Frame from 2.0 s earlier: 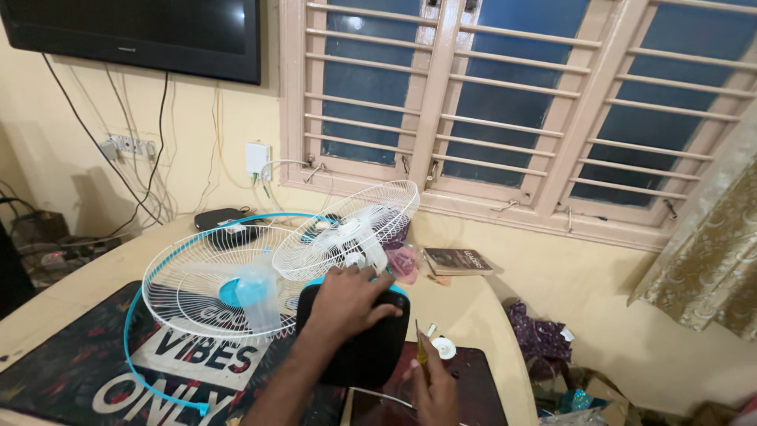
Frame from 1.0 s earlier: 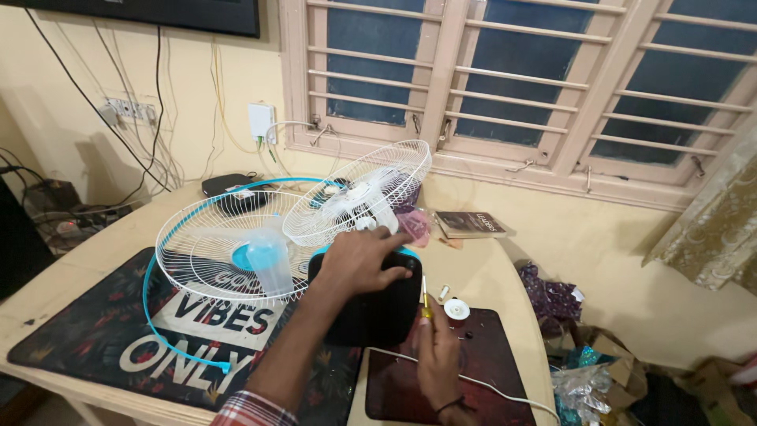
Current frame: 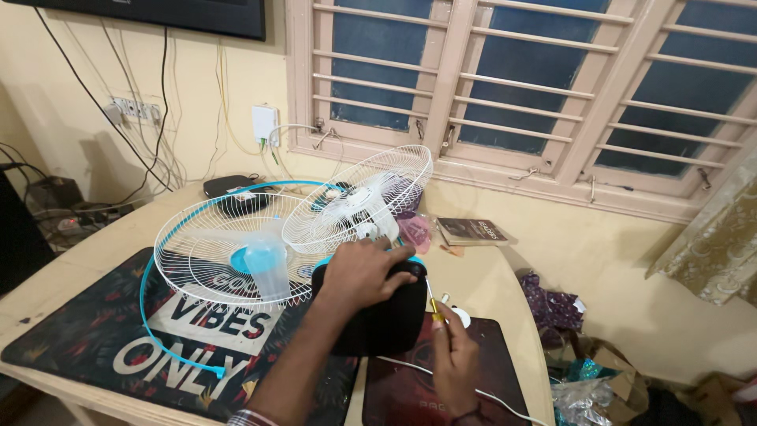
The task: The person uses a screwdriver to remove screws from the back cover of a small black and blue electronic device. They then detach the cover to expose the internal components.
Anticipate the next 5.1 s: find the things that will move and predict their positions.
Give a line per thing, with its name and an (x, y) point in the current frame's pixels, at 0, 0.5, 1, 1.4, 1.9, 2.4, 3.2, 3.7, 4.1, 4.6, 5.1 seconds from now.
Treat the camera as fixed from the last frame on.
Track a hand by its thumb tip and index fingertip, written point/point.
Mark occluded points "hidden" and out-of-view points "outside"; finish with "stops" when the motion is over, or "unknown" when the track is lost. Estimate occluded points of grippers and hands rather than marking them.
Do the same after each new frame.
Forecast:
right hand: (438, 322)/(437, 302) (431, 321)/(427, 302) (433, 315)/(420, 304) (434, 310)/(421, 303) (435, 307)/(435, 293) (443, 328)/(435, 281) (443, 314)/(425, 312) (442, 314)/(419, 310) stops

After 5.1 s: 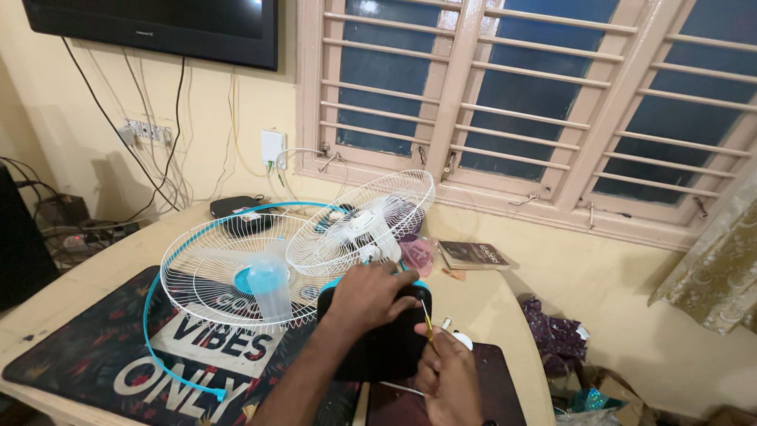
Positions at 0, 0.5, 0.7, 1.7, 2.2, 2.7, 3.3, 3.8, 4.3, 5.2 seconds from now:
right hand: (436, 333)/(421, 333) (438, 328)/(428, 323) (432, 335)/(434, 326) (436, 341)/(438, 311) (436, 347)/(427, 326) (440, 343)/(418, 328) (427, 343)/(419, 323) (436, 337)/(421, 329) (438, 337)/(439, 316) (438, 351)/(443, 325)

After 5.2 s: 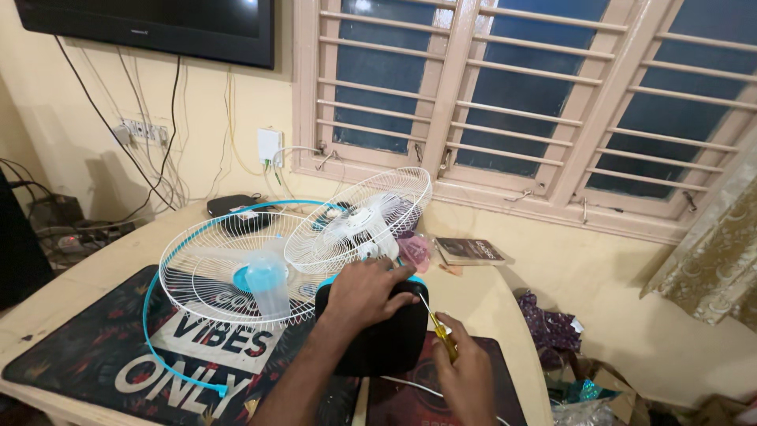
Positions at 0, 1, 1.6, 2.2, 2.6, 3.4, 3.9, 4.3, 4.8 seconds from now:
right hand: (437, 342)/(442, 317) (442, 337)/(421, 331) (441, 339)/(420, 335) (438, 329)/(426, 326) (433, 331)/(432, 319) (440, 337)/(440, 322) (444, 336)/(423, 329) (439, 333)/(423, 328) (439, 323)/(431, 319)

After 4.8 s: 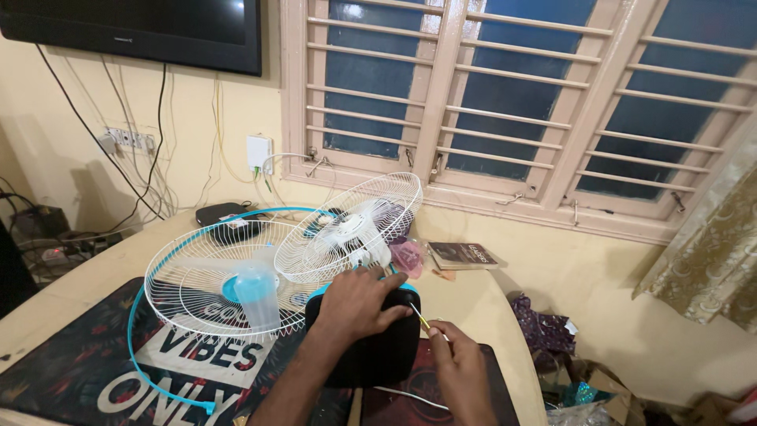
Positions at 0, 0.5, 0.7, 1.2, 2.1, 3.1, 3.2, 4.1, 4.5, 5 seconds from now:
yellow-handled screwdriver: (426, 325) (422, 320) (423, 320) (427, 337) (426, 325) (428, 335) (429, 341) (423, 329) (424, 328) (421, 322)
right hand: (434, 330)/(426, 325) (441, 353)/(429, 312) (440, 350)/(431, 314) (436, 342)/(418, 339) (430, 331)/(430, 322) (438, 341)/(419, 340) (440, 341)/(418, 340) (428, 337)/(417, 335) (425, 331)/(427, 327) (429, 345)/(428, 315)

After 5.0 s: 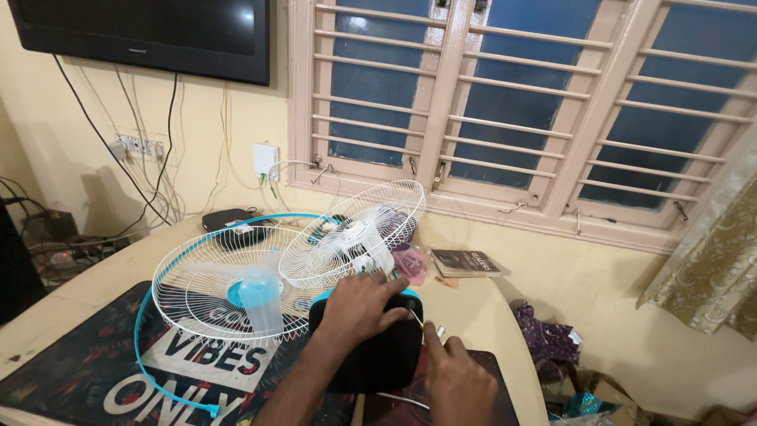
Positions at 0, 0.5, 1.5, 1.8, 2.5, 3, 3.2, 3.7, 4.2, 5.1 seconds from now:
yellow-handled screwdriver: (422, 327) (428, 342) (422, 333) (420, 331) (421, 328) (426, 339) (425, 344) (423, 343) (422, 340) (418, 339)
right hand: (430, 349)/(429, 320) (439, 346)/(419, 350) (431, 337)/(416, 343) (424, 338)/(420, 336) (422, 342)/(430, 322) (433, 343)/(415, 347) (435, 343)/(414, 347) (432, 342)/(412, 346) (431, 336)/(413, 339) (425, 344)/(408, 347)

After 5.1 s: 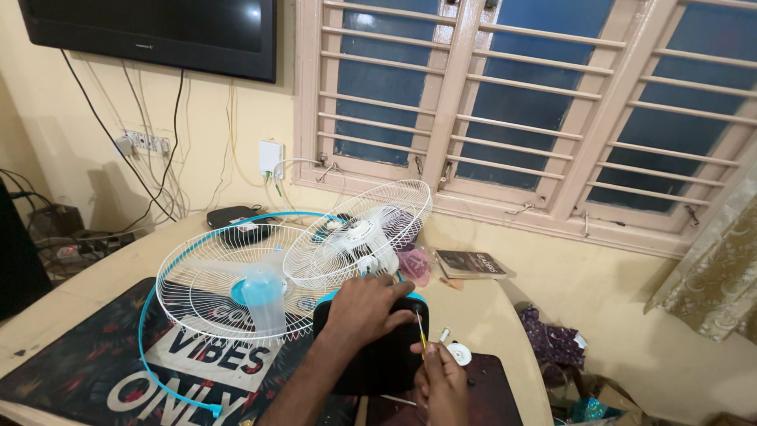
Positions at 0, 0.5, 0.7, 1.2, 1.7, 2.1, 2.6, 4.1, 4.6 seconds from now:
yellow-handled screwdriver: (423, 342) (426, 336) (425, 333) (425, 331) (435, 339) (438, 338) (439, 345) (424, 346) (427, 348)
right hand: (430, 347)/(414, 350) (431, 341)/(419, 346) (429, 338)/(419, 341) (426, 342)/(432, 330) (431, 340)/(435, 329) (440, 343)/(439, 340) (430, 354)/(429, 336) (432, 358)/(421, 337) (434, 352)/(423, 332)

